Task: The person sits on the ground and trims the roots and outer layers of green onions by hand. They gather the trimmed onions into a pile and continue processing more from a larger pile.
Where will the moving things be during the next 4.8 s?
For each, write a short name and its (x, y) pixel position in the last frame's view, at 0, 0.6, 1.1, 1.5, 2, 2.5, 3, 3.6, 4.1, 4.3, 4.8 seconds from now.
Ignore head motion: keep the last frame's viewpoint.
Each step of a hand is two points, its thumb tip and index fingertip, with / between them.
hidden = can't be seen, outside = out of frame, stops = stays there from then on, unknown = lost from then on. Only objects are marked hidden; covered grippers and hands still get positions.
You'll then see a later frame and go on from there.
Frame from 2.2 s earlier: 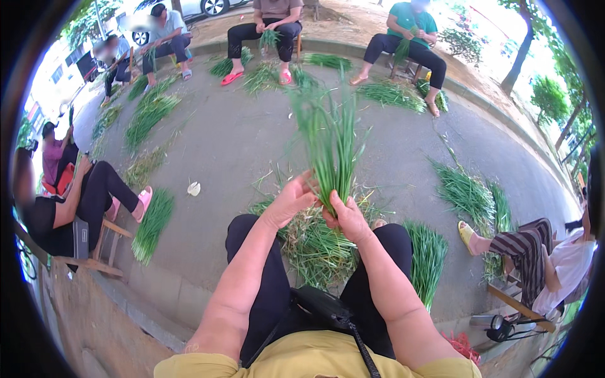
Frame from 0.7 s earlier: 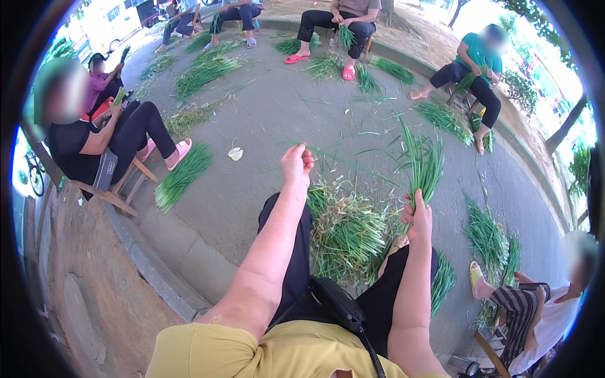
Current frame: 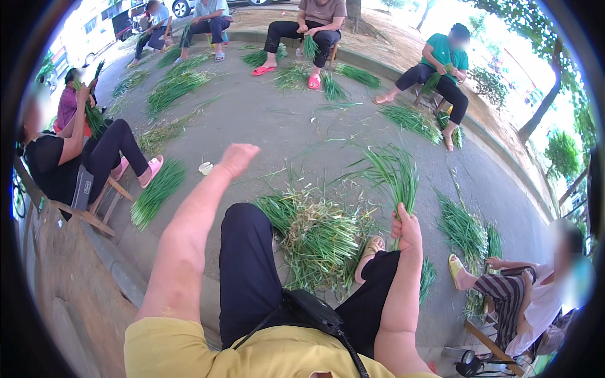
bunch of trimmed green onions: (402, 184) (343, 181) (311, 161) (316, 159) (339, 173) (320, 158) (330, 170) (327, 164) (321, 159) (327, 165) (340, 177)
left hand: (255, 160)/(257, 156) (356, 194)/(365, 198) (331, 166)/(340, 162) (335, 165)/(341, 174) (346, 179)/(347, 179) (341, 174)/(339, 173) (349, 187)/(342, 184) (345, 177)/(340, 177) (339, 167)/(338, 176) (344, 175)/(343, 182) (353, 193)/(350, 191)
right hand: (401, 203)/(395, 215) (339, 209)/(340, 218) (327, 223)/(331, 226) (328, 224)/(336, 215) (362, 176)/(372, 164) (399, 166)/(395, 167) (357, 177)/(370, 164) (371, 182)/(374, 184) (404, 186)/(410, 169) (404, 180)/(409, 171) (372, 175)/(375, 172)

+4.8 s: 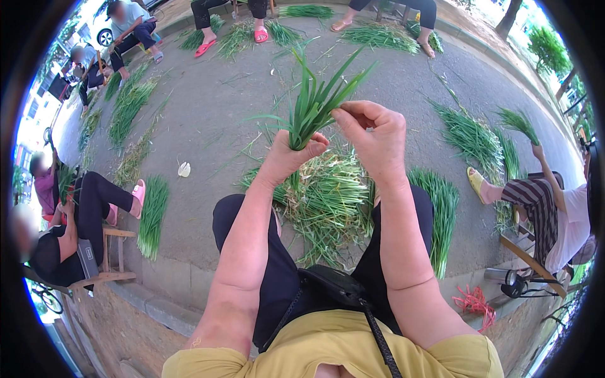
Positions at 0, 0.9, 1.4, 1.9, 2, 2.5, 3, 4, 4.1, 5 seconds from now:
bunch of trimmed green onions: (302, 129) (290, 125) (315, 132) (309, 130) (306, 129) (302, 129) (296, 129) (291, 127) (291, 125) (296, 122)
left hand: (325, 143)/(323, 140) (306, 129)/(315, 141) (329, 145)/(334, 148) (328, 140)/(330, 141) (324, 137)/(328, 137) (316, 131)/(328, 145) (310, 133)/(324, 145) (309, 132)/(317, 140) (309, 130)/(318, 140) (290, 128)/(289, 115)
right hand: (338, 114)/(342, 108) (375, 109)/(376, 102) (336, 121)/(342, 100) (346, 121)/(348, 110) (349, 120)/(351, 111) (386, 89)/(381, 91) (438, 102)/(439, 96) (365, 123)/(370, 124) (364, 129)/(370, 130) (370, 138)/(374, 137)

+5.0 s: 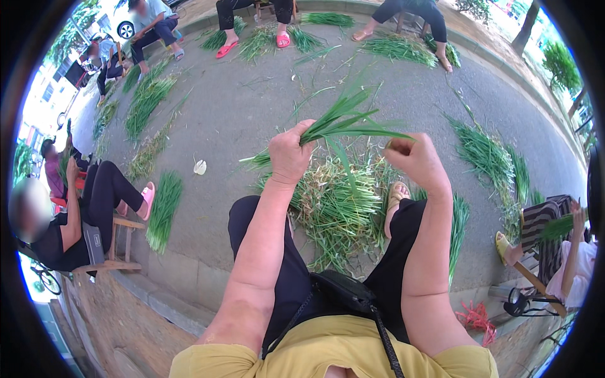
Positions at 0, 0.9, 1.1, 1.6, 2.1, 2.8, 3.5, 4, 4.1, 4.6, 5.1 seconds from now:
bunch of trimmed green onions: (320, 129) (318, 131) (317, 132) (314, 135) (322, 137) (292, 128) (313, 136) (339, 150) (341, 152) (338, 151) (342, 154)
left hand: (314, 135)/(314, 123) (302, 133)/(307, 119) (302, 133)/(306, 119) (303, 132)/(306, 119) (308, 135)/(313, 123) (297, 122)/(317, 131) (324, 135)/(338, 146) (348, 160)/(340, 170) (349, 164)/(340, 172) (348, 160)/(339, 167) (351, 160)/(345, 169)
right hand: (390, 150)/(395, 150) (424, 124)/(423, 124) (385, 147)/(383, 146) (376, 163)/(378, 160) (392, 137)/(392, 137) (430, 124)/(429, 122) (392, 134)/(391, 131) (447, 110)/(455, 84) (437, 112)/(441, 85) (434, 120)/(431, 115) (456, 118)/(452, 113)

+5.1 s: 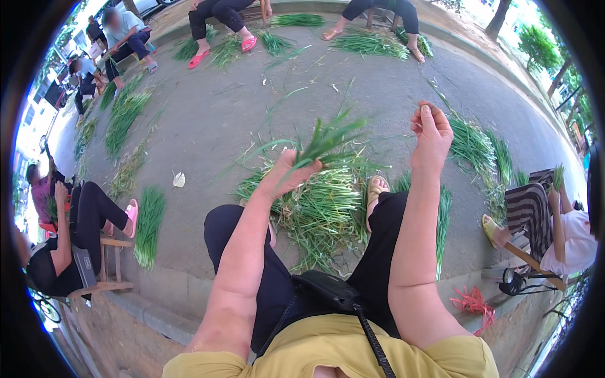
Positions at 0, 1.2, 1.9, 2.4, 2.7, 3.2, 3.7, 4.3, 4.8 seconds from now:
bunch of trimmed green onions: (310, 154) (262, 156) (356, 125) (358, 128) (358, 129) (336, 126) (327, 127) (351, 125) (340, 125)
left hand: (319, 160)/(315, 169) (210, 123)/(238, 112) (307, 143)/(326, 164) (317, 151)/(317, 152) (323, 162)/(325, 152) (313, 149)/(312, 150) (286, 143)/(288, 141) (297, 159)/(294, 159) (289, 142)/(288, 143)
right hand: (423, 106)/(419, 102) (291, 191)/(290, 197) (350, 121)/(343, 123) (341, 127)/(339, 126) (331, 134)/(330, 132) (317, 145)/(318, 138) (311, 157)/(313, 140) (345, 126)/(337, 132) (332, 136)/(326, 145)

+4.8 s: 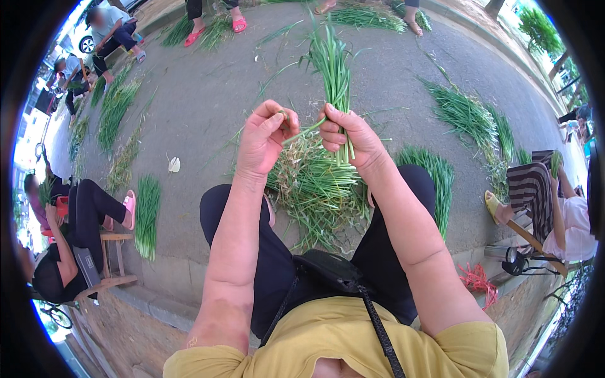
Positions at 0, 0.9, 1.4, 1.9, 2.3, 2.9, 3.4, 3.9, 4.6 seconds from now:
bunch of trimmed green onions: (337, 94) (359, 93) (347, 95) (319, 104) (287, 129) (465, 156) (441, 207) (441, 202) hidden
left hand: (282, 114)/(281, 115) (294, 123)/(284, 111) (289, 113)/(312, 106) (301, 106)/(327, 116) (259, 102)/(265, 97) (260, 116)/(262, 113) (287, 130)/(288, 127) (292, 132)/(294, 129) (291, 125)/(293, 122)
right hand: (328, 106)/(323, 116) (354, 88)/(341, 91) (318, 105)/(319, 108) (311, 109)/(312, 130) (319, 139)/(323, 157) (466, 174)/(470, 181) (435, 232)/(443, 230) (428, 228)/(444, 218) (422, 155)/(425, 156)

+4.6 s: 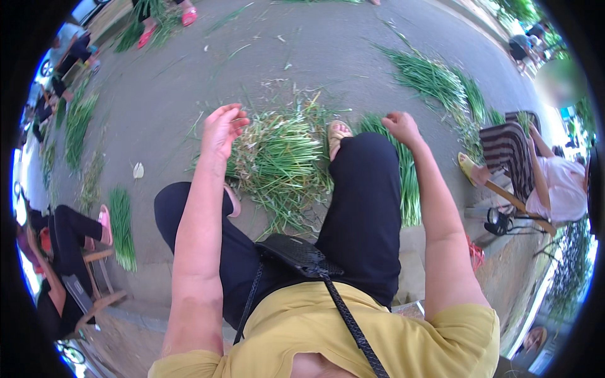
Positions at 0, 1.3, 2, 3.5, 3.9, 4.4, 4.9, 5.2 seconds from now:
bunch of untrimmed green onions: hidden hidden hidden (281, 138) (272, 127) (275, 67) (271, 19) (245, 41)
left hand: (236, 109)/(238, 106) (174, 114)/(177, 107) (186, 112)/(190, 106) (234, 112)/(236, 109) (271, 139)/(263, 110) (261, 162)/(243, 143) (265, 130)/(257, 119) (238, 80)/(251, 83)
right hand: (383, 122)/(388, 122) (303, 146)/(299, 134) (278, 160)/(290, 148) (294, 149)/(297, 133) (286, 128)/(287, 117) (309, 84)/(309, 83) (291, 68)/(293, 66) (259, 78)/(263, 77)

